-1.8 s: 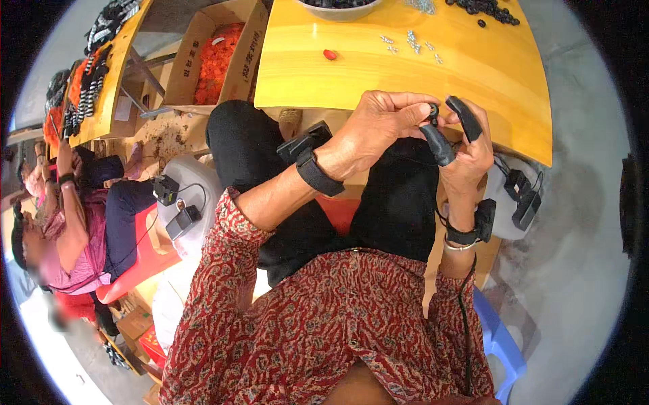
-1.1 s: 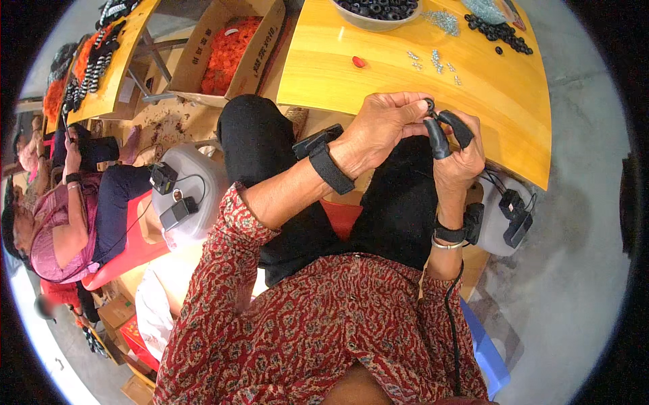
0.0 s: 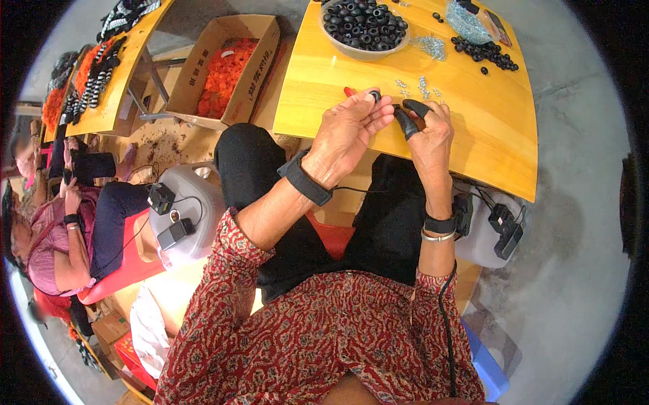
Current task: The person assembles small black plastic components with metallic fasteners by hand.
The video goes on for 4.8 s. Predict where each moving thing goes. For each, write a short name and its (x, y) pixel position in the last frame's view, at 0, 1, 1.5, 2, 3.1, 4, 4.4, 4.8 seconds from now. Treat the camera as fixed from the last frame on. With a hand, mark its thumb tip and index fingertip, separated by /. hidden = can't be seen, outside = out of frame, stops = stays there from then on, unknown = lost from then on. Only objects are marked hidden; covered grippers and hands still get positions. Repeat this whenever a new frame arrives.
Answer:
black plastic ring: (374, 96) (378, 101) (384, 103) (419, 130) (432, 146) stops
small black plastic insert: (398, 106) hidden hidden (394, 75) stops
left hand: (368, 96)/(380, 95) (371, 101)/(383, 100) (378, 105)/(389, 102) (411, 125)/(422, 127) (428, 143)/(436, 144) (425, 143)/(432, 145) stops
right hand: (405, 115)/(410, 106) (410, 99)/(411, 92) (406, 78)/(407, 75) (502, 92)/(505, 88) (489, 76)/(492, 64) (508, 90)/(507, 88) stops

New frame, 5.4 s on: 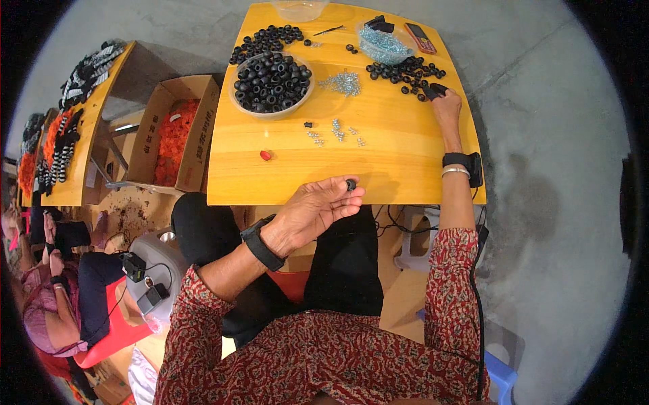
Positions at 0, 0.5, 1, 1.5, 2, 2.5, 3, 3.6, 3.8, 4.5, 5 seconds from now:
black plastic ring: (351, 184) (349, 183) (342, 168) (333, 164) (336, 166) (343, 173) (343, 176) stops
small black plastic insert: hidden hidden (385, 149) (366, 167) (360, 170) (350, 182) (346, 184) (348, 184) stops
left hand: (343, 183)/(356, 181) (339, 182)/(353, 180) (333, 167)/(347, 164) (325, 165)/(339, 162) (327, 167)/(337, 165) (333, 174)/(344, 174) (336, 176)/(348, 177) stops
right hand: (436, 98)/(437, 93) (441, 96)/(441, 91) (390, 158)/(389, 143) (368, 174)/(370, 158) (362, 177)/(368, 158) (354, 191)/(360, 165) (355, 193)/(354, 171) (354, 192)/(355, 170) (354, 193)/(357, 171) (352, 192)/(355, 176) (356, 193)/(359, 179)

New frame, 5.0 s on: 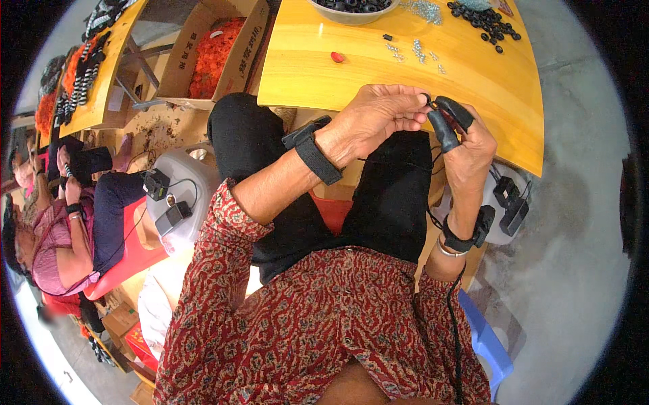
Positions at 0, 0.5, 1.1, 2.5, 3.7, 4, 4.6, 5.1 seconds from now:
black plastic ring: (427, 99) (424, 93) (428, 96) (433, 102) (433, 103) (433, 102) (436, 105) (437, 123)
small black plastic insert: (434, 105) (441, 109) (432, 107) (434, 110) (433, 111) (434, 111) (436, 112) (435, 131)
left hand: (419, 96)/(426, 99) (416, 88)/(427, 95) (418, 94)/(428, 97) (423, 101)/(432, 101) (422, 101)/(430, 103) (425, 101)/(431, 95) (428, 102)/(433, 98) (432, 119)/(438, 114)
right hand: (435, 119)/(443, 104) (447, 122)/(452, 108) (439, 123)/(445, 113) (437, 122)/(450, 113) (436, 122)/(447, 115) (433, 120)/(448, 114) (437, 123)/(449, 117) (436, 130)/(455, 118)

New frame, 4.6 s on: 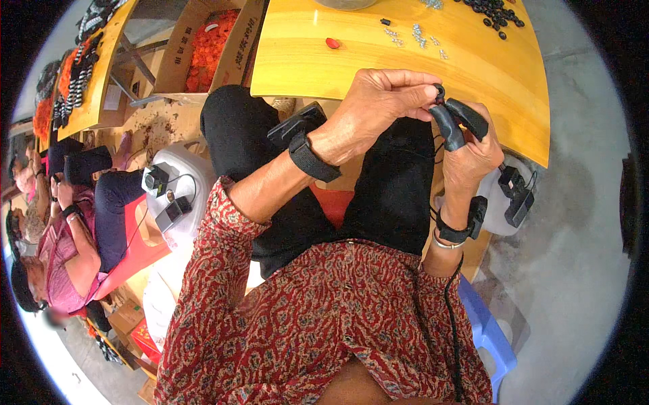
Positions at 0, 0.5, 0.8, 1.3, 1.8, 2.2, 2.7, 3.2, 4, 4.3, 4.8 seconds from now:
black plastic ring: (439, 92) (441, 112) (441, 121) (440, 123) (452, 122) (454, 125) (454, 130) (455, 130) (464, 119) (563, 156) hidden
small black plastic insert: (439, 100) (439, 120) (438, 128) hidden hidden hidden hidden hidden hidden hidden hidden
left hand: (431, 89)/(436, 85) (436, 107)/(441, 102) (437, 121)/(443, 118) (438, 123)/(437, 99) (443, 162)/(463, 108) (444, 160)/(457, 108) (449, 162)/(459, 111) (446, 159)/(458, 111) (447, 145)/(451, 89) (437, 132)/(446, 106) (451, 144)/(464, 125)
right hand: (440, 111)/(454, 105) (440, 119)/(459, 106) (428, 136)/(446, 106) (426, 140)/(437, 113) (437, 138)/(451, 116) (437, 140)/(454, 118) (437, 140)/(453, 121) (437, 139)/(456, 119) (462, 128)/(475, 111) (558, 155)/(563, 151) (565, 148)/(573, 141)

